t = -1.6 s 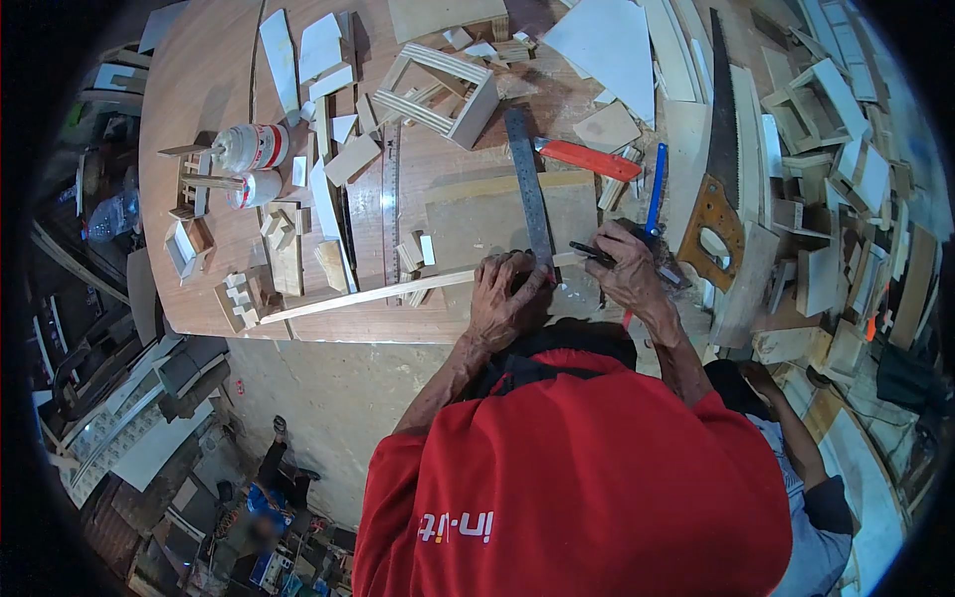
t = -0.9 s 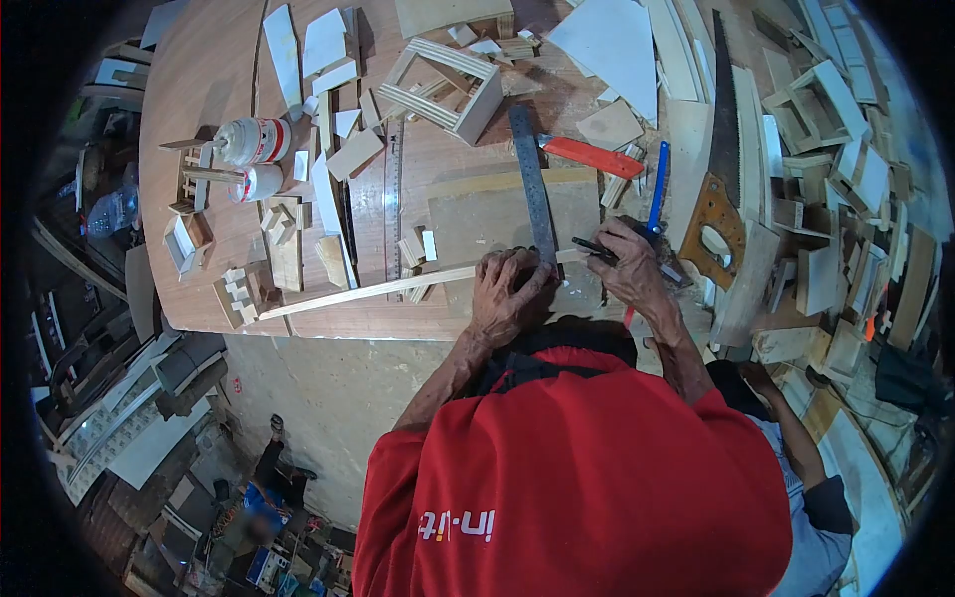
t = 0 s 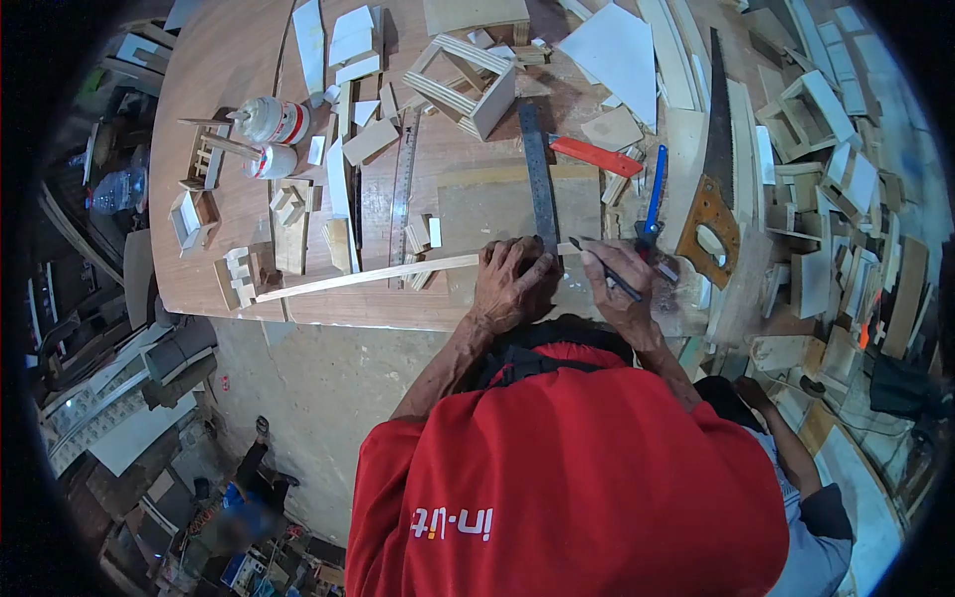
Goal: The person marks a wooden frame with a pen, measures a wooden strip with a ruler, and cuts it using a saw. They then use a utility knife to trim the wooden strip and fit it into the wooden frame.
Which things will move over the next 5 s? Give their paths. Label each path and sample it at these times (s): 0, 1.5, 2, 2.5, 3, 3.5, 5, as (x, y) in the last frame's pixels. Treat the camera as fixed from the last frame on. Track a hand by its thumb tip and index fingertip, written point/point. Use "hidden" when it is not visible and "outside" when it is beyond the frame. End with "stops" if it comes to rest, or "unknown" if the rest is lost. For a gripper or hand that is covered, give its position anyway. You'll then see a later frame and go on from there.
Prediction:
metal try square: (540, 182) (541, 187) (540, 186) (540, 190) (541, 193) (536, 191) (626, 111)
black pen: (607, 270) (589, 347) (608, 360) (598, 344) (613, 381) (626, 345) (625, 352)
left hand: (546, 285)/(554, 257) (549, 299)/(554, 260) (543, 296)/(552, 260) (548, 297)/(553, 264) (550, 303)/(556, 269) (542, 286)/(547, 254) (618, 184)/(627, 170)
right hand: (591, 255)/(591, 243) (579, 275)/(577, 261) (588, 249)/(594, 256) (578, 228)/(588, 241) (590, 239)/(590, 229) (591, 255)/(586, 247) (605, 269)/(597, 259)

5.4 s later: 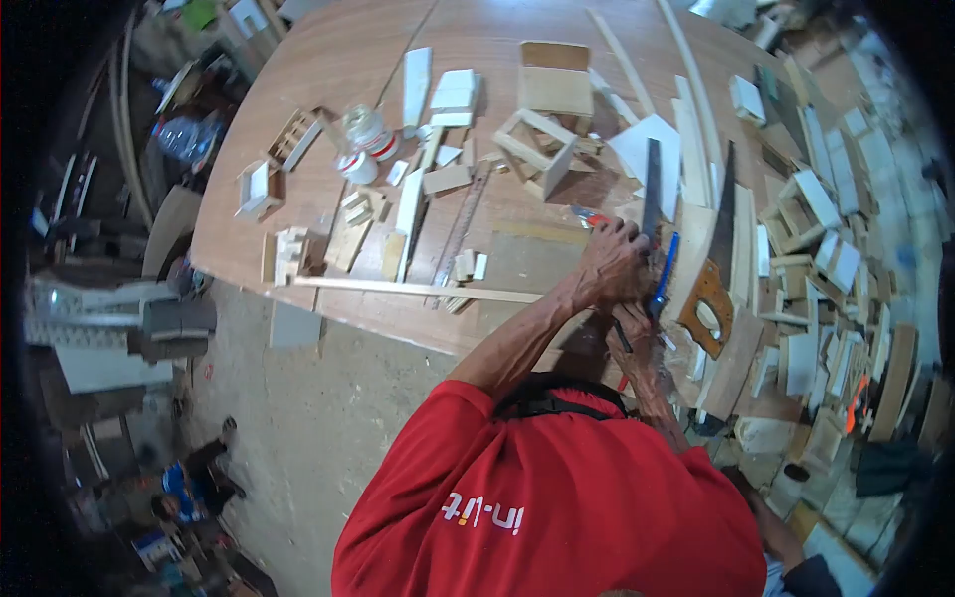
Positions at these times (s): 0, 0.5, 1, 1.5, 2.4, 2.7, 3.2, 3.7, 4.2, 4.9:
long thin wooden strip: (470, 293) (428, 291) (426, 290) (425, 292) (417, 291) stops
black pen: (619, 331) (607, 315) (605, 317) (601, 312) (476, 236) (425, 233) stops
small stepped wooden block model: (297, 251) (297, 251) (297, 251) (297, 251) (297, 251) (299, 252) (304, 246) (310, 237) stops
left hand: (628, 268)/(644, 242) (499, 317)/(497, 293) (495, 312)/(492, 295) (489, 317)/(486, 293) (433, 299)/(424, 274) (310, 278)/(273, 280) (305, 266)/(291, 260) (305, 257)/(289, 247) (308, 266)/(281, 245) (310, 255)/(286, 260)
right hand: (620, 325)/(608, 307) (598, 310)/(594, 299) (597, 317)/(592, 304) (597, 313)/(593, 298) (477, 237)/(466, 224) (486, 240)/(471, 218) (501, 248)/(490, 230) stops

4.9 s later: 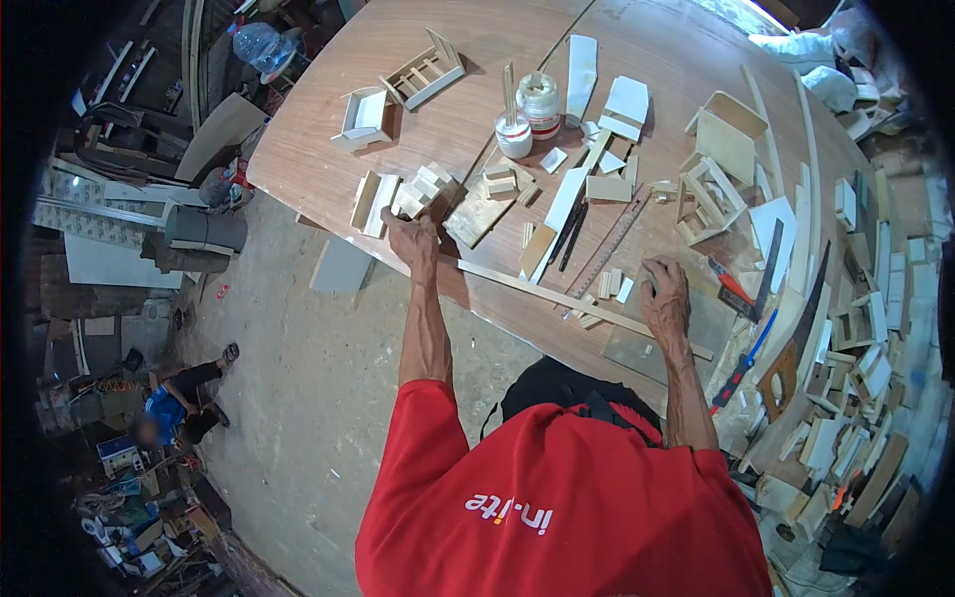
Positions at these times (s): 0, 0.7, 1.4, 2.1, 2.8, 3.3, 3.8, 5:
long thin wooden strip: (554, 296) (554, 296) (554, 296) (581, 304) (585, 305) (588, 307) (590, 307) (581, 302)
metal try square: (770, 273) (770, 273) (770, 273) (770, 273) (770, 273) (768, 277) (795, 270) (789, 277)
small blue-bladed saw: (746, 361) (746, 361) (746, 361) (752, 356) (750, 358) (746, 368) (746, 368) (730, 385)
left hand: (427, 214)/(393, 210) (417, 224)/(375, 210) (468, 239)/(440, 226) (668, 347)/(675, 333) (674, 348)/(683, 335) (681, 349)/(685, 337) stops
right hand: (650, 283)/(649, 263) (651, 283)/(649, 263) (674, 283)/(673, 274) (740, 350)/(733, 357) (749, 333)/(757, 330) (742, 318)/(747, 297) (770, 304)/(775, 288) (709, 406)/(730, 402)

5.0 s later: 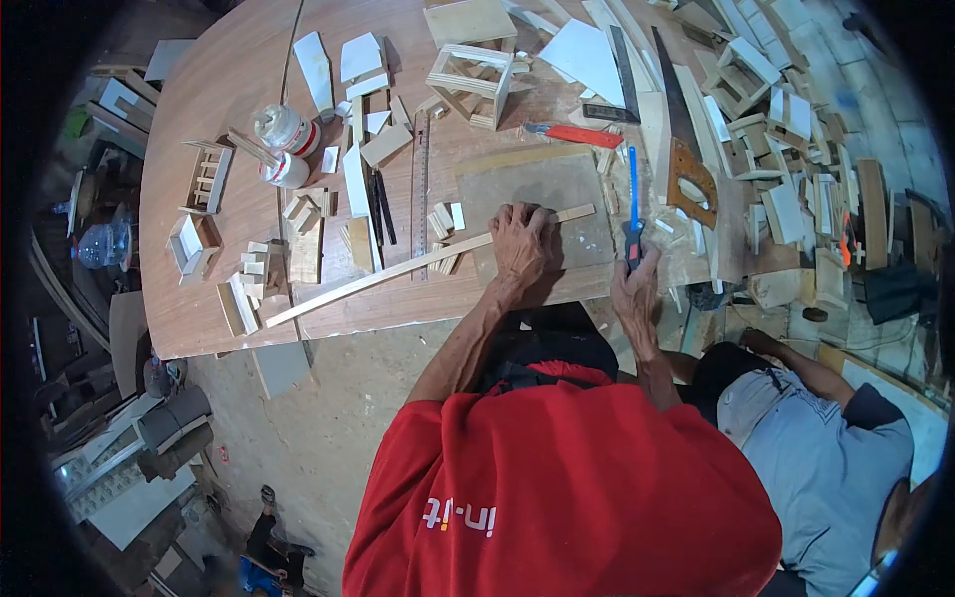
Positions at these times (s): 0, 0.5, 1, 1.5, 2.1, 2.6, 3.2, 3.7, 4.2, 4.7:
small blue-bladed saw: (634, 224) (583, 259) (582, 273) (577, 287) (572, 282) (573, 282) (573, 279) (572, 277) (565, 259) (567, 259)
left hand: (552, 225)/(546, 216) (550, 231)/(546, 220) (551, 241)/(554, 230) (551, 244)/(548, 233) (550, 235)/(543, 227) (548, 234)/(541, 226) (547, 231)/(538, 221) (547, 234)/(539, 224) (546, 234)/(540, 226) (548, 248)/(542, 234)
right hand: (627, 258)/(647, 239) (591, 297)/(600, 254) (585, 315)/(601, 269) (577, 326)/(592, 283) (573, 328)/(587, 286) (573, 330)/(586, 289) (575, 329)/(587, 288) (576, 329)/(583, 285) (571, 320)/(580, 274) (568, 311)/(581, 265)

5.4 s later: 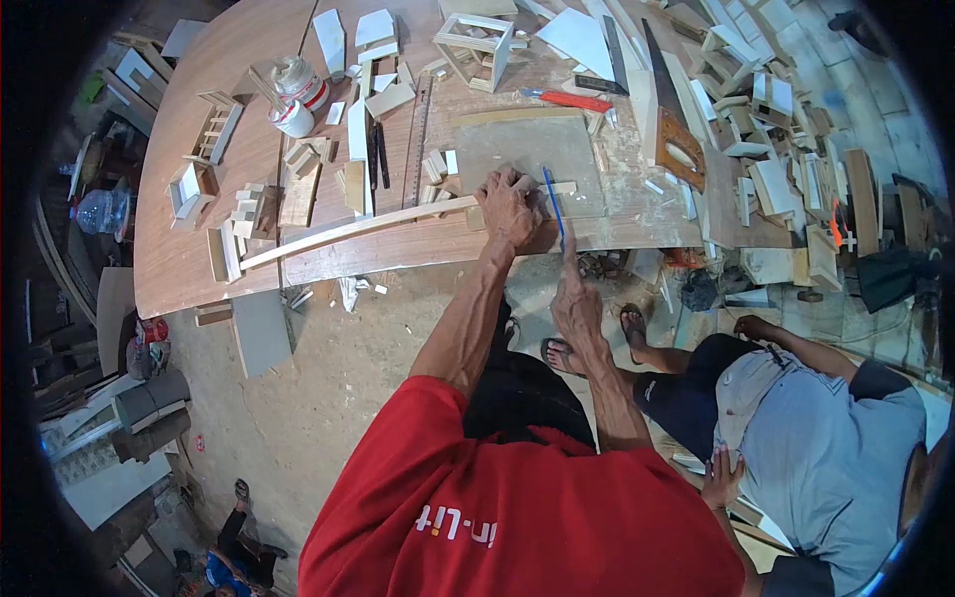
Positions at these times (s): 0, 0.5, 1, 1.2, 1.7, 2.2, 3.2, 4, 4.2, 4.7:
right hand: (563, 284)/(572, 232) (557, 271)/(570, 221) (560, 268)/(572, 218) (562, 276)/(574, 224) (561, 275)/(573, 223) (561, 286)/(576, 237) (559, 261)/(569, 214) (562, 269)/(571, 220) stops

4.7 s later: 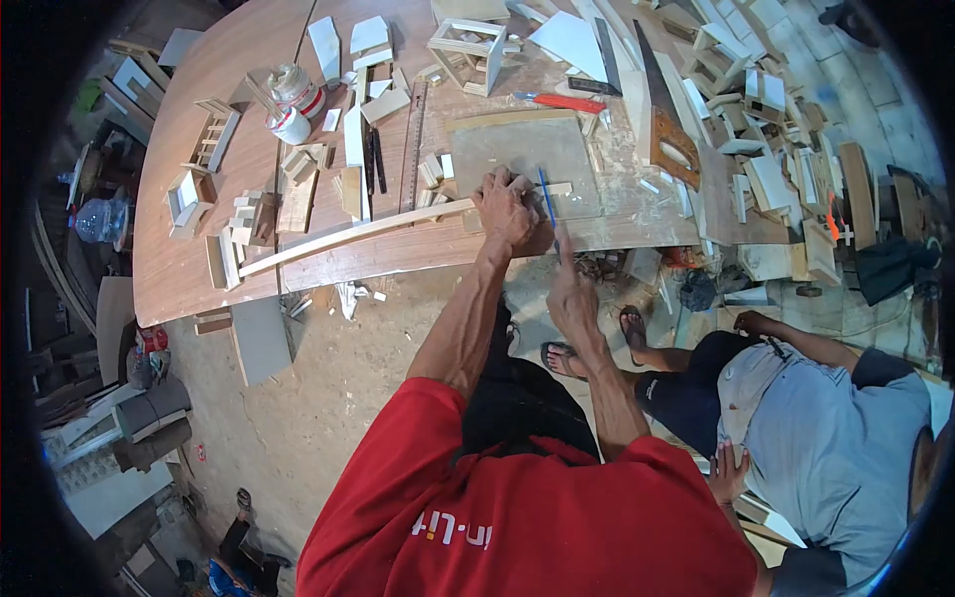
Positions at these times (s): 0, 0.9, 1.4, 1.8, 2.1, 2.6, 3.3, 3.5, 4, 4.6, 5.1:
small blue-bladed saw: (554, 224) (566, 247) (558, 225) (561, 235) (560, 228) (563, 245) (560, 229) (564, 242) (559, 228) stops
right hand: (559, 273)/(568, 226) (563, 285)/(574, 281) (556, 261)/(565, 256) (561, 267)/(571, 264) (560, 263)/(568, 256) (562, 270)/(570, 264) (560, 264)/(568, 257) (563, 280)/(572, 277) (556, 264)/(564, 262) stops

